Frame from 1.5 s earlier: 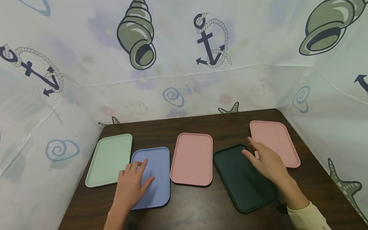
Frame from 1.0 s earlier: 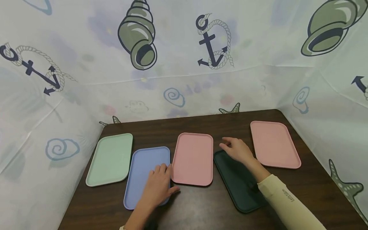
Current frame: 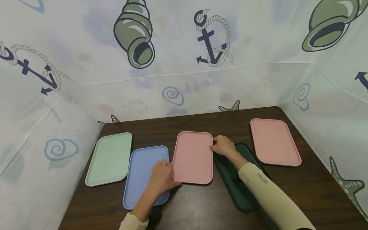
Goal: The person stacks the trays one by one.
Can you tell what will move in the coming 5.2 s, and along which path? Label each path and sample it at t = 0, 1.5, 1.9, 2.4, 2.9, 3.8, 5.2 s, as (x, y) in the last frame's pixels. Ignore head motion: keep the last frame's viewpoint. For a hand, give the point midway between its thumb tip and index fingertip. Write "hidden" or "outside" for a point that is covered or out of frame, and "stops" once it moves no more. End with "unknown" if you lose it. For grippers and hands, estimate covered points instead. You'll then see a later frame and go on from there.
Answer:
pink tray: (193, 157) (190, 150) stops
left hand: (171, 178) (170, 172) (171, 171) (171, 170) (171, 168) (211, 196) (223, 194)
right hand: (207, 146) (200, 134) (200, 133) (200, 134) (202, 134) (260, 167) (266, 187)

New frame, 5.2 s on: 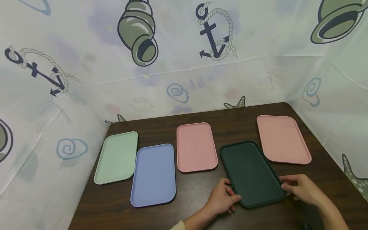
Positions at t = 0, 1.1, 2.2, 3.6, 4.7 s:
dark green tray: (251, 174) (237, 162) (197, 144) stops
left hand: (231, 190) (212, 176) (172, 157) (172, 156) (174, 158)
right hand: (276, 182) (261, 176) (214, 156) (211, 156) (211, 155)

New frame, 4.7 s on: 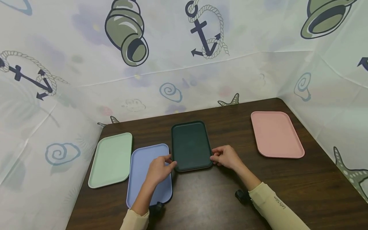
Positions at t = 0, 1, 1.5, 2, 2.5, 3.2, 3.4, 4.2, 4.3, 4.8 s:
blue tray: (144, 172) (144, 172) (144, 172) (144, 172) (152, 172) (153, 175) (153, 176) (153, 169) (155, 167) (171, 155)
left hand: (169, 159) (140, 170) (120, 191) (123, 193) (124, 194) (125, 197) (126, 199) (127, 194) (130, 191) (147, 177)
right hand: (206, 154) (196, 161) (174, 182) (167, 184) (167, 185) (168, 186) (169, 186) (171, 180) (173, 178) (188, 166)

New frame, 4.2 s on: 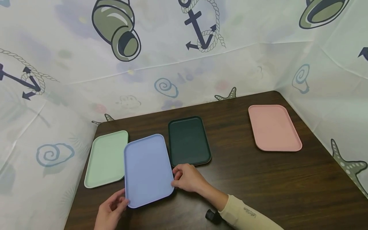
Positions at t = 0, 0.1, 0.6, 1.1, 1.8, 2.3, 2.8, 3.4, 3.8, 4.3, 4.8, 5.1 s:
blue tray: (148, 170) (150, 167) (167, 154) (182, 144) (189, 140) stops
left hand: (124, 194) (126, 191) (144, 176) (159, 163) (166, 157) (165, 157) (165, 157) (166, 157) (167, 158) (166, 164) (174, 177) (200, 185)
right hand: (168, 179) (170, 177) (186, 164) (200, 154) (205, 150) (205, 150) (204, 150) (205, 149) (205, 150) (217, 152) (249, 155) (268, 153)

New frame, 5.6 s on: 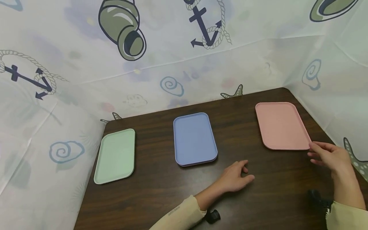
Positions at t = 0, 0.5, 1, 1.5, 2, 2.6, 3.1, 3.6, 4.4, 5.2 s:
pink tray: (282, 126) (282, 126) (282, 126) (284, 128) (283, 132) (280, 127) (261, 124) (236, 126) (206, 132) (194, 136)
left hand: (246, 168) (258, 147) (264, 146) (263, 146) (256, 146) (252, 145) (237, 144) (213, 148) (185, 155) (173, 157)
right hand: (303, 144) (307, 142) (306, 144) (305, 147) (300, 153) (298, 150) (281, 147) (257, 145) (227, 148) (212, 151)

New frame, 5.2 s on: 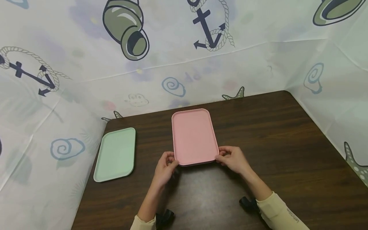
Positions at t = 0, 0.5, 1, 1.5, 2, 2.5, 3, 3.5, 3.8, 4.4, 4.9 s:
left hand: (172, 157) (172, 157) (172, 157) (172, 157) (173, 157) (173, 157) (172, 160) (156, 169) (142, 175) (93, 181) (91, 175)
right hand: (212, 153) (211, 153) (211, 153) (210, 153) (210, 153) (210, 153) (211, 152) (182, 168) (166, 180) (153, 177) (147, 170)

